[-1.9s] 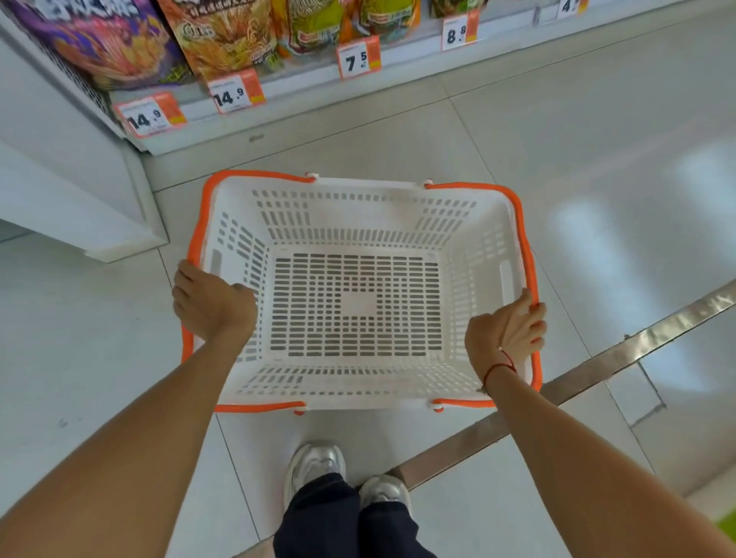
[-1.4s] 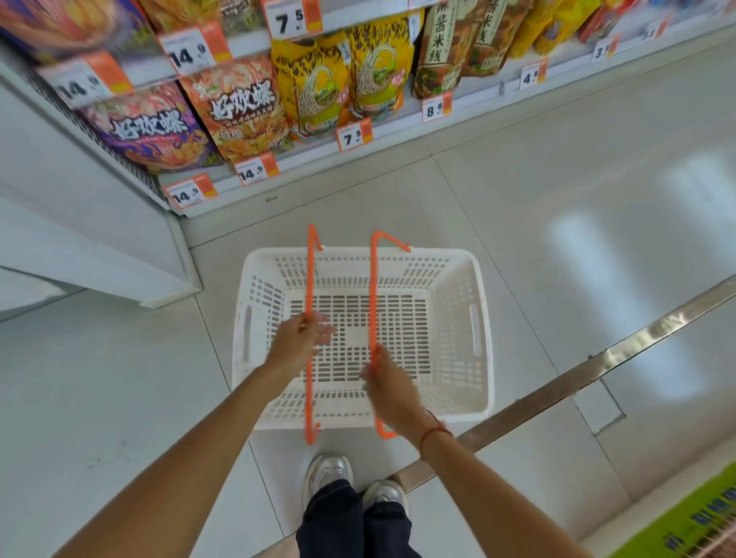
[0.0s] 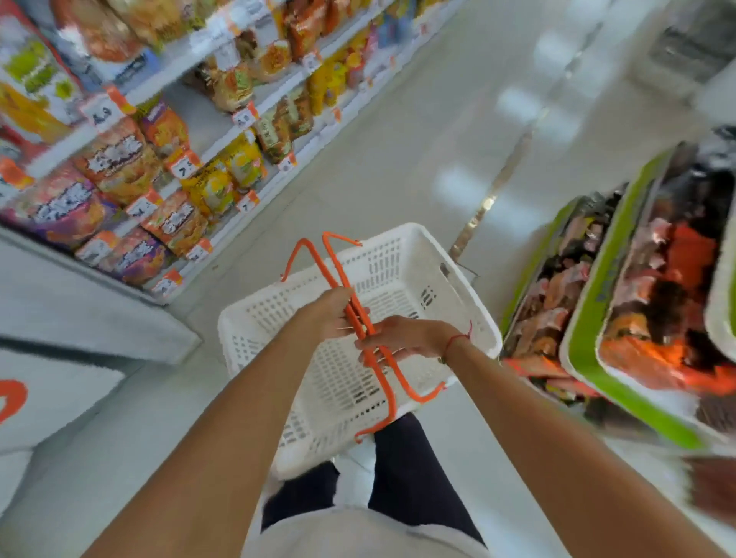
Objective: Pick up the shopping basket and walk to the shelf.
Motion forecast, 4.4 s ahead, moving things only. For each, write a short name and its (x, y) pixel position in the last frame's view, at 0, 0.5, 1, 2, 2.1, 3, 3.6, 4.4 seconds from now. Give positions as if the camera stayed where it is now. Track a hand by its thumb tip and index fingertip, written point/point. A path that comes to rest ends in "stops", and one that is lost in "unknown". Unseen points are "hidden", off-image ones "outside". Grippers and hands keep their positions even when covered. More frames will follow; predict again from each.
white shopping basket with orange handles: (357, 351) (418, 504) outside outside outside outside outside outside
left hand: (353, 295)/(365, 306) (496, 428)/(500, 456) outside outside outside outside outside outside
right hand: (357, 345)/(356, 353) (477, 484)/(471, 474) outside outside outside outside outside outside

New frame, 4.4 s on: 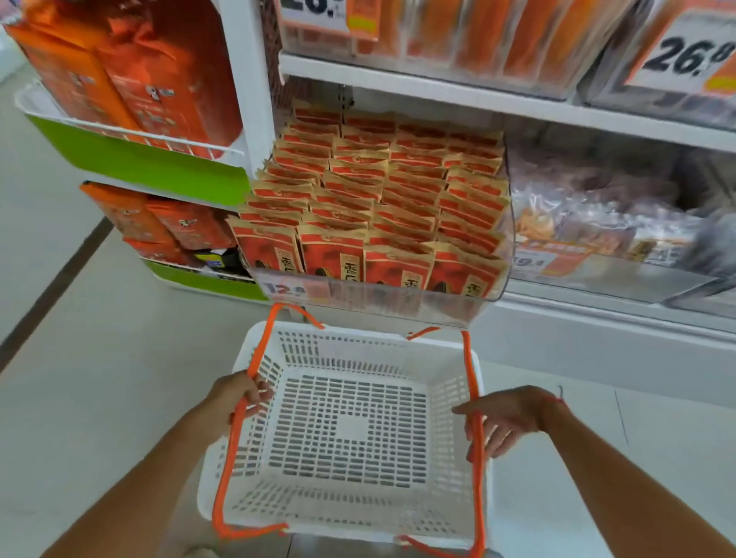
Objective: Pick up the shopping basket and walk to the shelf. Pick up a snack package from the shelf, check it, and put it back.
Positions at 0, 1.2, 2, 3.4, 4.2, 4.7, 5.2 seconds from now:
white shopping basket with orange handles: (350, 431) (354, 439) (365, 415) (334, 434) stops
red and tan sunflower seed packet: (270, 255) (270, 255) (270, 255) (274, 258) (238, 215) (247, 336) (276, 315)
left hand: (253, 406)/(260, 389) (237, 357)/(234, 347) (250, 393)/(239, 355) (244, 236)/(230, 221) (211, 208)/(189, 196) (206, 326)/(211, 312) (250, 323)/(253, 297)
right hand: (453, 411)/(469, 439) (477, 380)/(487, 356) (476, 382)/(492, 353) (288, 257)/(301, 253) (271, 227)/(304, 187) (257, 340)/(259, 315) (263, 307)/(288, 298)

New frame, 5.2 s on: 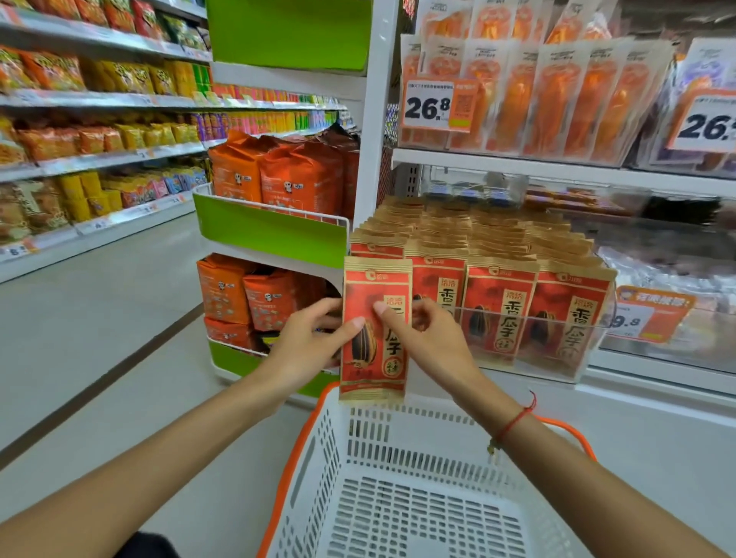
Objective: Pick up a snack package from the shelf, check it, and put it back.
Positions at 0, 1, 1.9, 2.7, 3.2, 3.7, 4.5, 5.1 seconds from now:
red and tan sunflower seed packet: (376, 330) (357, 330) (356, 349) (350, 343) (336, 313) (352, 302) (356, 219) (368, 253)
left hand: (361, 316)/(363, 298) (332, 319)/(311, 305) (334, 325)/(348, 312) (319, 328)/(323, 296) (307, 307)/(310, 285) (348, 311)/(337, 290) (334, 222)/(336, 194) (345, 243)/(351, 216)
right hand: (376, 300)/(390, 312) (378, 378)/(374, 306) (345, 378)/(365, 305) (377, 308)/(377, 307) (365, 331)/(361, 281) (331, 340)/(364, 282) (375, 226)/(364, 211) (379, 244)/(385, 213)

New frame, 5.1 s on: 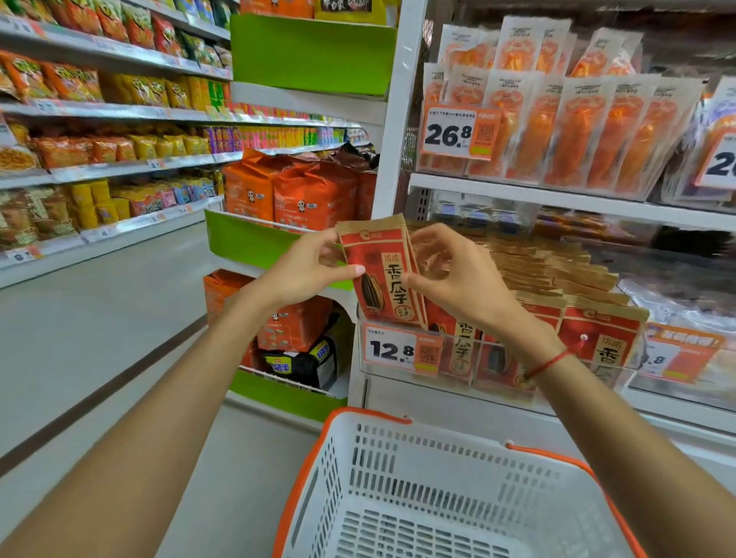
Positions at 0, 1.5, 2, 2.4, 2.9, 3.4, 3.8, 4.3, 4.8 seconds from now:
red and tan sunflower seed packet: (384, 280) (393, 301) (391, 314) stops
red and tan sunflower seed packet: hidden hidden hidden (393, 267) (396, 262) (396, 222) (423, 217) (424, 459) (422, 535)
left hand: (362, 269)/(369, 242) (391, 275)/(383, 256) (382, 251)/(374, 257) (367, 265)/(371, 260) (374, 251)/(376, 244) (382, 219)/(378, 198) (401, 216)/(395, 200) (409, 449)/(405, 432) (410, 523)/(405, 509)
right hand: (399, 273)/(405, 241) (410, 266)/(415, 245) (412, 273)/(415, 274) (401, 262)/(413, 263) (415, 238)/(415, 243) (414, 235)/(415, 222) (450, 204)/(457, 179) (433, 446)/(448, 449) (422, 490)/(450, 489)

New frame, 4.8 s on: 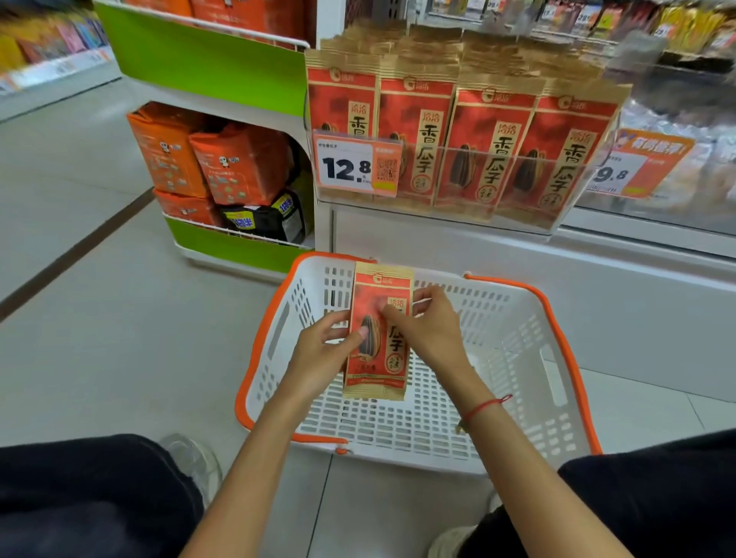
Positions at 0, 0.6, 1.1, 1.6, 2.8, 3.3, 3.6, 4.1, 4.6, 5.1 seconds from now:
red and tan sunflower seed packet: (378, 331) (360, 310) (360, 309) (363, 319) (369, 331) (337, 291) (331, 287) (373, 305) (318, 149) outside
left hand: (368, 322)/(363, 310) (341, 302)/(343, 294) (341, 301)/(341, 293) (346, 313)/(340, 303) (349, 315)/(346, 303) (319, 291)/(316, 285) (314, 288)/(309, 284) (330, 273)/(346, 277) (298, 154)/(299, 139) outside
right hand: (379, 298)/(407, 298) (374, 338)/(375, 301) (384, 343)/(377, 303) (365, 362)/(365, 318) (397, 286)/(402, 300) (374, 315)/(381, 287) (355, 327)/(371, 279) (368, 338)/(370, 294) (343, 148)/(322, 123) outside

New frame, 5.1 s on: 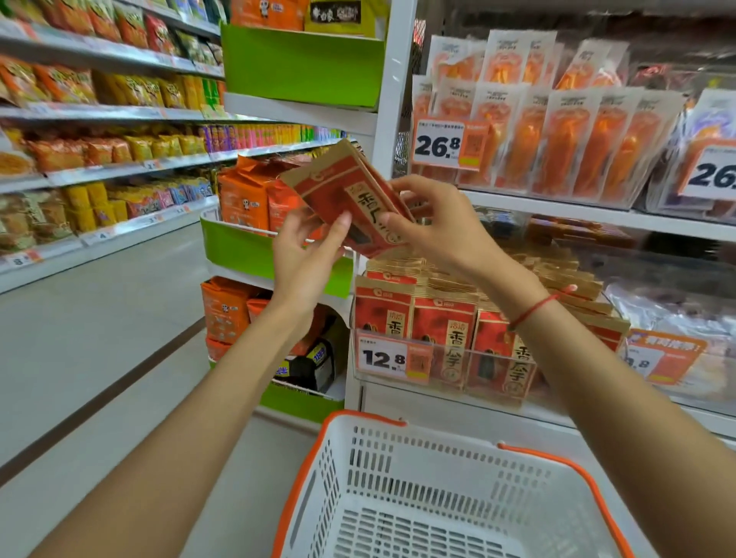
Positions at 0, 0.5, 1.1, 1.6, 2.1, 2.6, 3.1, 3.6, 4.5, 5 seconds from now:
red and tan sunflower seed packet: (350, 201) (381, 256) (383, 273) (383, 282) hidden hidden hidden hidden hidden hidden
red and tan sunflower seed packet: hidden hidden hidden hidden (387, 272) (387, 272) (395, 256) (382, 212) (394, 419) (403, 519)
left hand: (345, 216)/(331, 202) (370, 257)/(360, 245) (358, 242)/(360, 248) (366, 263)/(365, 268) (368, 258)/(374, 252) (372, 259)/(373, 255) (370, 251)/(370, 248) (363, 208)/(359, 200) (367, 388)/(365, 379) (384, 489)/(383, 482)
right hand: (379, 212)/(375, 194) (390, 235)/(393, 221) (394, 258)/(402, 257) (404, 281)/(409, 268) (391, 267)/(404, 265) (396, 267)/(407, 268) (403, 261)/(411, 258) (396, 191)/(401, 174) (410, 383)/(416, 366) (395, 474)/(420, 473)

